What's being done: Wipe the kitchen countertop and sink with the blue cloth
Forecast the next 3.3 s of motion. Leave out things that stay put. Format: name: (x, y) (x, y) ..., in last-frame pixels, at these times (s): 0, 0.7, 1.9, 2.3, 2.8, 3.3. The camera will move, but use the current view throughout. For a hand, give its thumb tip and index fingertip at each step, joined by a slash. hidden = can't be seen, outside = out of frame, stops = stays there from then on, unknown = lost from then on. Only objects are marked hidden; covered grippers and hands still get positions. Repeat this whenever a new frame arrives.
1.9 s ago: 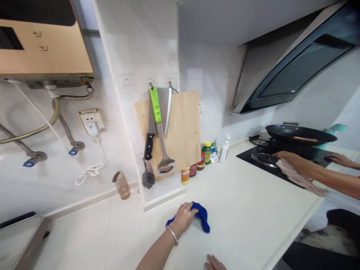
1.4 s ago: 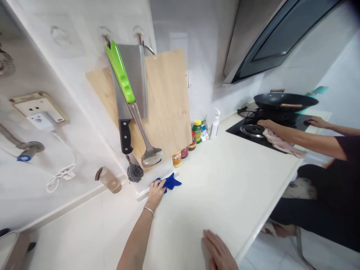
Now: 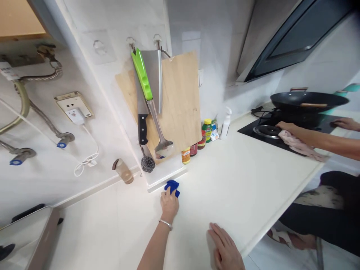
blue cloth: (172, 188) (166, 202) (127, 244) (134, 262) (109, 242) (134, 244)
left hand: (173, 197)/(175, 191) (163, 211)/(167, 203) (118, 244)/(113, 225) (123, 247)/(125, 221) (83, 215)/(79, 197) (117, 221)/(115, 208)

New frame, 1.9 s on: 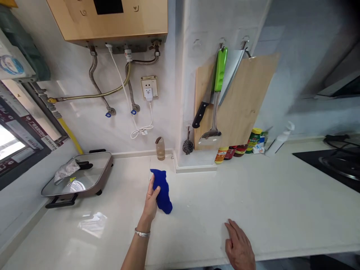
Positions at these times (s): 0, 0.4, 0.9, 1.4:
blue cloth: (161, 191) (169, 200) (158, 179) (165, 194)
left hand: (158, 186)/(153, 176) (163, 187)/(166, 174) (148, 155)/(145, 144) (159, 173)/(155, 166)

